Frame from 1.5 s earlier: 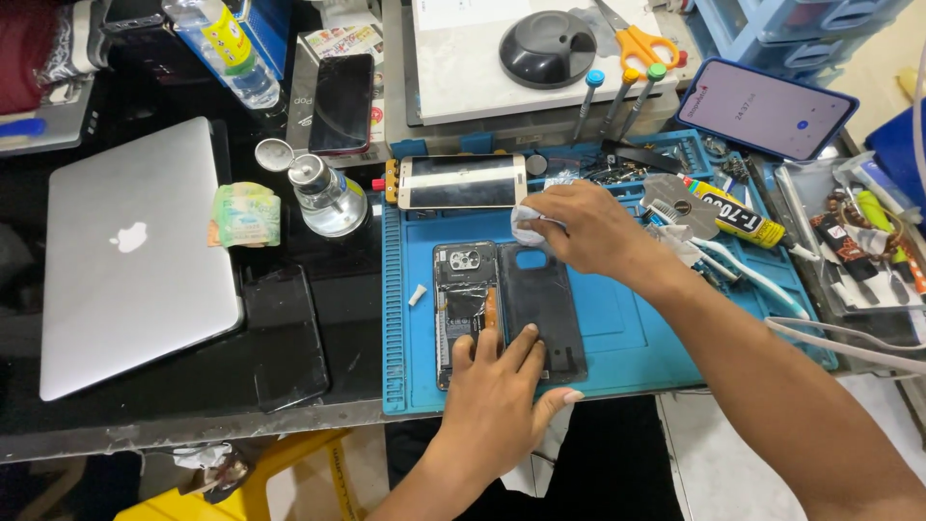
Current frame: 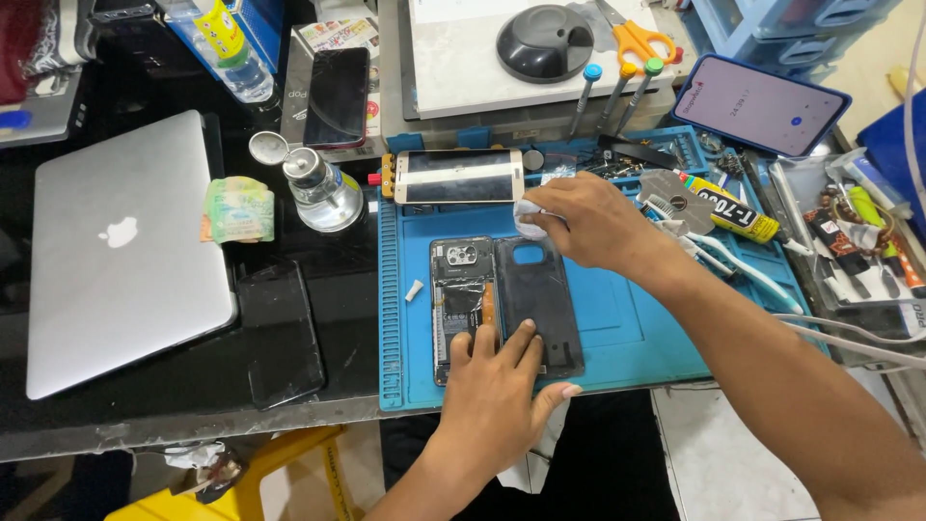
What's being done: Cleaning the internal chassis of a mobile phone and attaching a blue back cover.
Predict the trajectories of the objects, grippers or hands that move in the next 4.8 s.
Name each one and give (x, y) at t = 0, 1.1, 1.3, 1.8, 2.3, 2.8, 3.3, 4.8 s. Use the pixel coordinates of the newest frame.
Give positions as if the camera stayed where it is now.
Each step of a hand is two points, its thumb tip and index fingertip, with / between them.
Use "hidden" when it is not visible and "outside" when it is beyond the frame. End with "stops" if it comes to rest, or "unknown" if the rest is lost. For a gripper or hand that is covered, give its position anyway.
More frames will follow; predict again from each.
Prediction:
white glue tube: (532, 217) (550, 216) (538, 217) (509, 219) (533, 216) (557, 215) (553, 216) (557, 222)
right hand: (532, 218)/(525, 212) (555, 217)/(544, 205) (535, 217)/(533, 210) (507, 219)/(505, 215) (533, 215)/(529, 211) (551, 215)/(555, 210) (549, 216)/(556, 214) (553, 222)/(562, 223)

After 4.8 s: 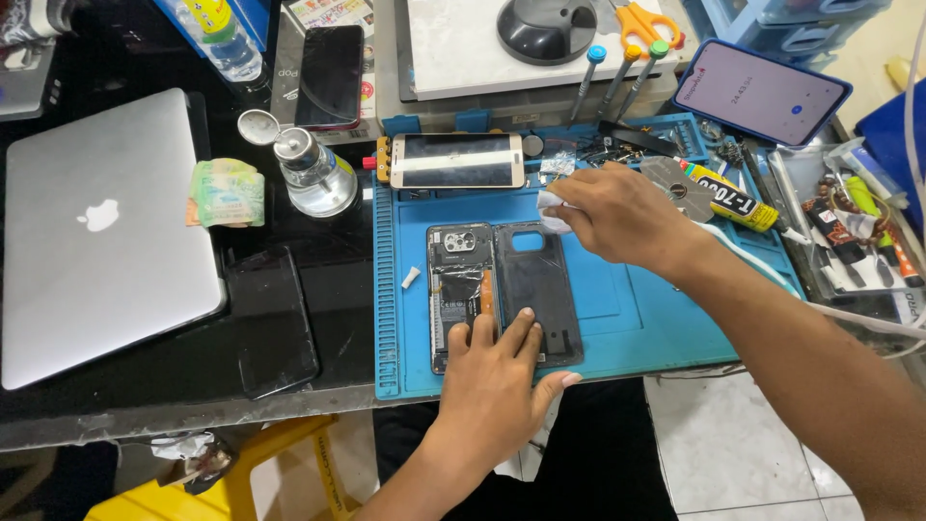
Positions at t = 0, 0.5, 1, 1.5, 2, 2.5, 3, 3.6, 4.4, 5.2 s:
white glue tube: (557, 208) (560, 198) (565, 213) (558, 201) (562, 237) (561, 251) (559, 231) (568, 223) (569, 266) (574, 289)
right hand: (554, 208)/(563, 210) (557, 200)/(556, 186) (562, 214)/(561, 207) (555, 204)/(552, 186) (565, 241)/(559, 233) (558, 250)/(559, 246) (563, 231)/(563, 231) (572, 226)/(568, 215) (570, 267)/(562, 260) (573, 290)/(575, 285)

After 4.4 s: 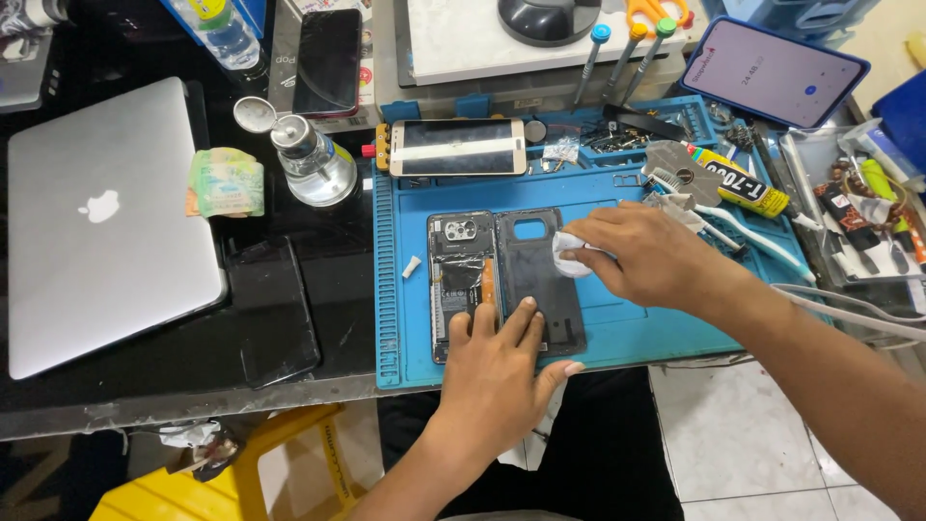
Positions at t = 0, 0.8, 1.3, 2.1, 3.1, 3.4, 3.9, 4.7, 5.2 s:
white glue tube: (572, 253) (576, 276) (578, 294) (586, 301) (650, 272) (655, 264) (672, 252) (687, 242) (659, 251)
left hand: (574, 364)/(538, 315) (573, 365)/(537, 313) (574, 365)/(536, 314) (574, 365)/(538, 314) (552, 338)/(532, 334) (546, 332)/(533, 332) (560, 338)/(563, 288) (281, 370)/(299, 371) (327, 360)/(328, 352)
right hand: (572, 255)/(564, 247) (575, 278)/(577, 273) (580, 297)/(577, 289) (587, 301)/(585, 296) (656, 270)/(648, 271) (668, 264)/(651, 252) (692, 257)/(672, 237) (687, 251)/(696, 228) (661, 261)/(674, 226)

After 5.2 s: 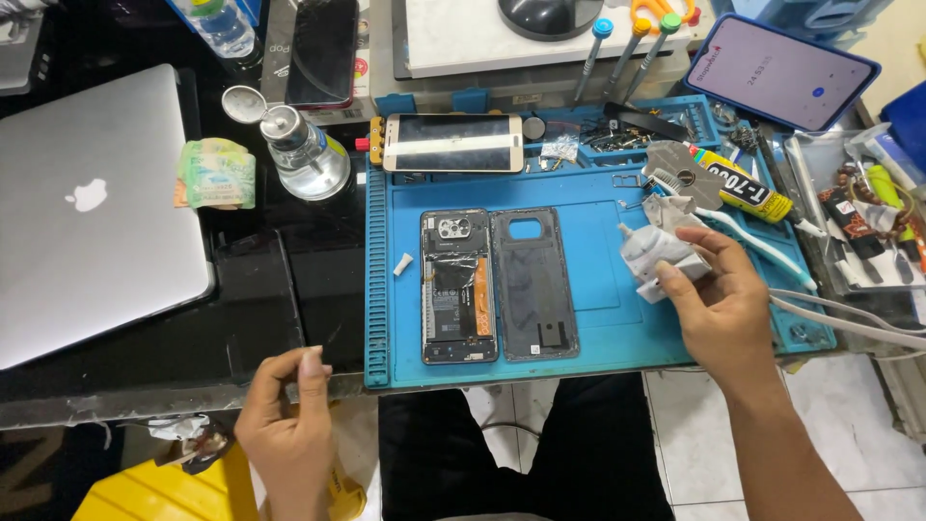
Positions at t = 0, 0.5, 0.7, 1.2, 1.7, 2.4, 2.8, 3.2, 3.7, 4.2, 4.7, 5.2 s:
white glue tube: (660, 258) (653, 249) (654, 238) (615, 191) (531, 192) (518, 200) (535, 196) (550, 200) (553, 204) (556, 212) (528, 217) (515, 204)
left hand: (316, 361)/(318, 353) (384, 338)/(379, 324) (404, 339)/(401, 326) (562, 355)/(529, 309) (597, 353)/(541, 303) stops
right hand: (661, 268)/(676, 232) (653, 263)/(672, 222) (663, 245)/(665, 212) (611, 201)/(619, 180) (529, 198)/(526, 175) (516, 206)/(511, 181) (531, 199)/(527, 178) (546, 205)/(541, 182) (550, 206)/(546, 190) (553, 213)/(551, 200) (522, 221)/(520, 197) (510, 206)/(507, 189)

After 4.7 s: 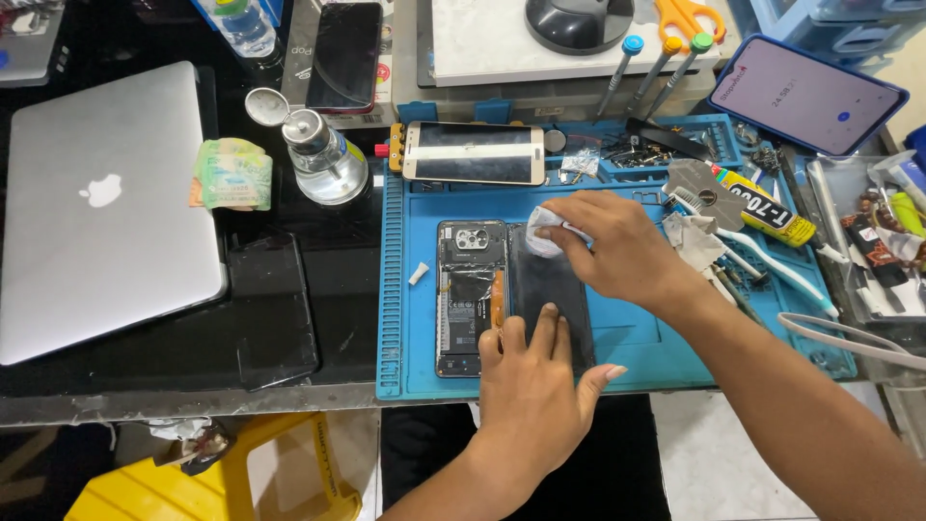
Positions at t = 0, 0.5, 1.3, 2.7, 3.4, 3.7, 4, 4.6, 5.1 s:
white glue tube: (548, 230) (535, 217) (571, 230) (560, 207) (605, 198) (695, 202) (681, 251) (675, 278) (675, 278)
left hand: (615, 367)/(557, 317) (615, 366)/(557, 319) (616, 368)/(557, 317) (617, 368)/(557, 318) (621, 363)/(557, 340) (618, 359)/(561, 350) (567, 376)/(557, 342) (418, 319)/(412, 297) (419, 316)/(407, 295)
right hand: (542, 234)/(540, 210) (530, 219)/(528, 201) (566, 234)/(565, 216) (556, 209)/(553, 189) (599, 197)/(601, 185) (692, 203)/(703, 182) (686, 267)/(676, 258) (708, 333)/(675, 291) (630, 343)/(647, 302)

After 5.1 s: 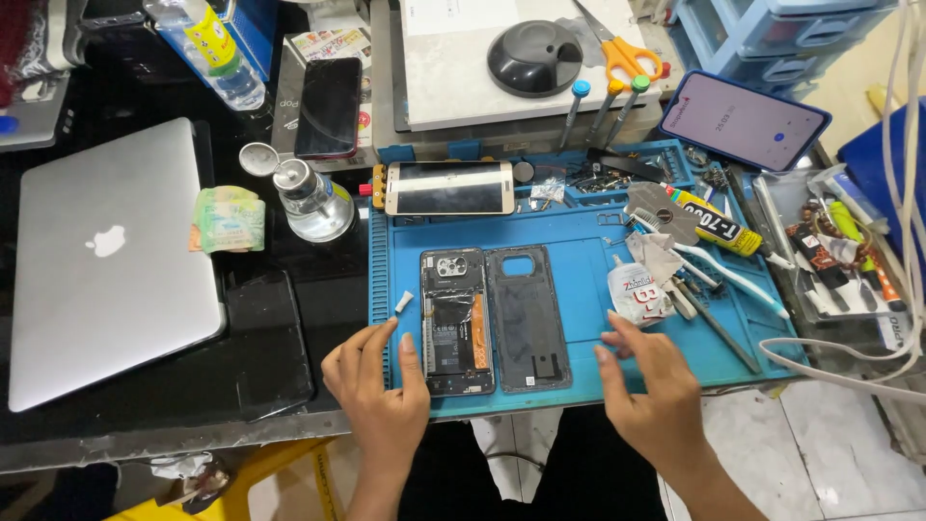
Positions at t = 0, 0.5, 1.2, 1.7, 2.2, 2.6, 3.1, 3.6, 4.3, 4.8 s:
dark phone back cover: (528, 317) (528, 317) (519, 313) (522, 313) (541, 285) (544, 287) (548, 293) (545, 295) (551, 294) (567, 280)
opened phone with exposed battery: (457, 321) (457, 321) (454, 320) (456, 320) (458, 321) (457, 316) (459, 315) (459, 315) (464, 314) (467, 292)
left hand: (405, 343)/(393, 324) (420, 343)/(393, 319) (456, 347)/(401, 305) (450, 343)/(401, 300) (442, 320)/(408, 297) (479, 332)/(414, 300) (478, 337)/(422, 307) (475, 334)/(420, 311) (476, 308)/(442, 295) (461, 286)/(452, 268)
right hand: (599, 355)/(611, 317) (537, 353)/(576, 293) (538, 309)/(570, 271) (525, 311)/(551, 267) (552, 293)/(546, 264) (552, 305)/(542, 267) (557, 308)/(545, 272) (555, 298)/(543, 272) (570, 296)/(548, 267) (616, 272)/(565, 249)

